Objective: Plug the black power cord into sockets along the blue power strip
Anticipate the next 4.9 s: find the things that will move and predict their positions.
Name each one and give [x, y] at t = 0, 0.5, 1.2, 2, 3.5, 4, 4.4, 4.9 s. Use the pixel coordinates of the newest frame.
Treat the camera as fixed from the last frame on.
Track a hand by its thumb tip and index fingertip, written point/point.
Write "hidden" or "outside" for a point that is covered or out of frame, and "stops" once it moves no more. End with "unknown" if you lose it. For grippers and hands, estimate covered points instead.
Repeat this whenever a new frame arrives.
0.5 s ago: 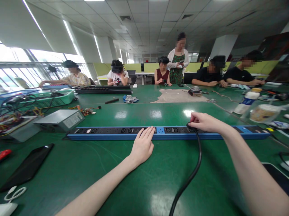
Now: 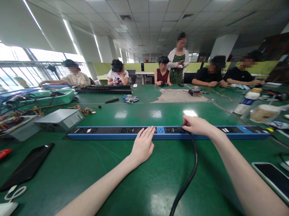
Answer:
black power cord: [196, 166] [197, 167] [223, 163] [195, 163] [184, 153] stops
right hand: [184, 127]/[186, 125] [183, 128]/[185, 127] [213, 115]/[212, 113] [210, 129]/[209, 125] [198, 121]/[206, 126] [198, 121]/[205, 125] [198, 120]/[205, 124] [195, 122]/[203, 125]

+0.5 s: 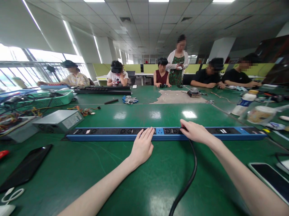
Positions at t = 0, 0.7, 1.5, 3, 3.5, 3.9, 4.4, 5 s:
black power cord: [196, 167] [220, 164] [194, 164] [183, 154] [185, 155] stops
right hand: [182, 129]/[184, 128] [211, 116]/[210, 114] [208, 130]/[207, 126] [196, 122]/[204, 127] [196, 122]/[204, 126] [196, 122]/[204, 125] [194, 123]/[201, 126] [193, 124]/[198, 127]

